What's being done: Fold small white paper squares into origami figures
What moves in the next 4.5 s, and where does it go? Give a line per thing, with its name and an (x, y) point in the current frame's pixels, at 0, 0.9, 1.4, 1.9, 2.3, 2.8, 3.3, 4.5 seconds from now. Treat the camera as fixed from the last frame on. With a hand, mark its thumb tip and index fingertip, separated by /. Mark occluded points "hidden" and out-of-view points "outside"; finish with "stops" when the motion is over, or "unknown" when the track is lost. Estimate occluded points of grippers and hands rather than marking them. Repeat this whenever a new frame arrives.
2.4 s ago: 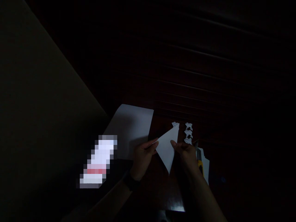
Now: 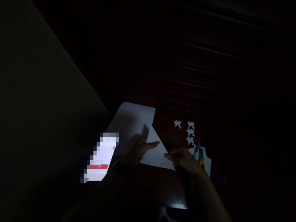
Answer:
creased white paper square: (155, 153) (153, 152) (151, 150) (147, 148) (146, 147) (149, 152) (152, 151) (167, 181)
right hand: (166, 154)/(170, 161) (166, 159)/(171, 166) (166, 163)/(170, 168) (169, 164)/(171, 170) (172, 148)/(169, 154) (163, 154)/(165, 161) (170, 149)/(169, 145) (175, 171)/(177, 175)

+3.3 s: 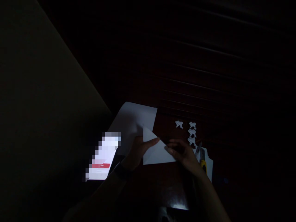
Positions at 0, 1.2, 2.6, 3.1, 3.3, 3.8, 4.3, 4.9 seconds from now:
creased white paper square: (154, 151) (170, 182) (163, 174) (165, 156) (168, 155) (183, 150) (176, 152) (169, 139)
left hand: (158, 139)/(156, 140) (158, 171)/(161, 174) (162, 163)/(162, 165) (159, 149)/(160, 151) (162, 149)/(164, 150) (160, 152)/(163, 154) (172, 162)/(172, 138) (167, 153)/(162, 131)
right hand: (172, 150)/(171, 145) (178, 172)/(179, 176) (181, 168)/(180, 171) (189, 144)/(187, 140) (180, 141)/(176, 139) (195, 136)/(194, 136) (188, 136)/(186, 137) (176, 144)/(174, 145)

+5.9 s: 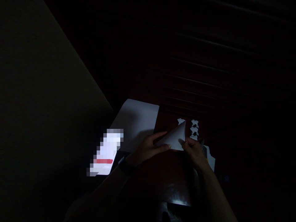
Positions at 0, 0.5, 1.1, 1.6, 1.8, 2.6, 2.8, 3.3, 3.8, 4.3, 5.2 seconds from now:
creased white paper square: (175, 138) (168, 136) (169, 144) (169, 143) (170, 142) (169, 139) (169, 144) (171, 155) (172, 139) (165, 145) (170, 159)
left hand: (169, 146)/(169, 132) (160, 132)/(163, 137) (164, 143)/(166, 140) (157, 136)/(159, 135) (156, 137)/(159, 135) (162, 139)/(163, 142) (163, 141)/(165, 143) (163, 148)/(166, 142) (153, 126)/(158, 125) (159, 133)/(155, 134) (169, 146)/(167, 137)
right hand: (182, 141)/(181, 148) (181, 145)/(188, 154) (179, 148)/(177, 136) (182, 148)/(180, 140) (185, 146)/(182, 140) (182, 142)/(179, 135) (181, 144)/(179, 138) (180, 152)/(176, 147) (180, 142)/(178, 136) (180, 153)/(179, 131) (173, 143)/(172, 136)

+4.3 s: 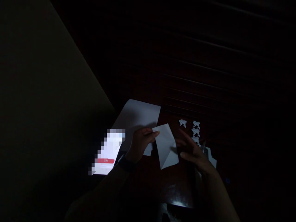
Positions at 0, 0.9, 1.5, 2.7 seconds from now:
creased white paper square: (166, 146) (171, 159) (172, 161) (172, 162)
left hand: (160, 133)/(156, 135) (170, 146)/(168, 137) stops
right hand: (181, 154)/(180, 132) (173, 143)/(173, 136) (174, 145)/(173, 138) (174, 146)/(173, 139)

